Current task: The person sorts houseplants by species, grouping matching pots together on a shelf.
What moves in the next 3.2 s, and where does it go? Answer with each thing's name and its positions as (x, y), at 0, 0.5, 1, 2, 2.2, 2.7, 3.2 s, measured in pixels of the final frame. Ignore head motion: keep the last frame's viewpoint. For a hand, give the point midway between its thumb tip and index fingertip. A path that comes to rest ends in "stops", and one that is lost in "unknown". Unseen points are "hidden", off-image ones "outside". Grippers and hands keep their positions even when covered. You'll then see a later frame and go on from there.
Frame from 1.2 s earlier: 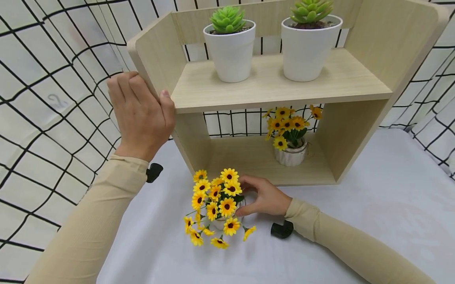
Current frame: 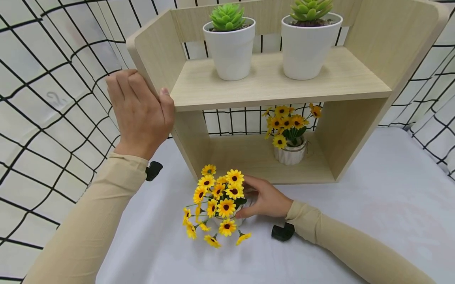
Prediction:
white pot of yellow sunflowers: (221, 207) (222, 205) (229, 182) (233, 148) (234, 145) (235, 141) (239, 139)
right hand: (223, 199) (229, 200) (233, 181) (234, 151) (234, 148) (234, 144) (239, 142)

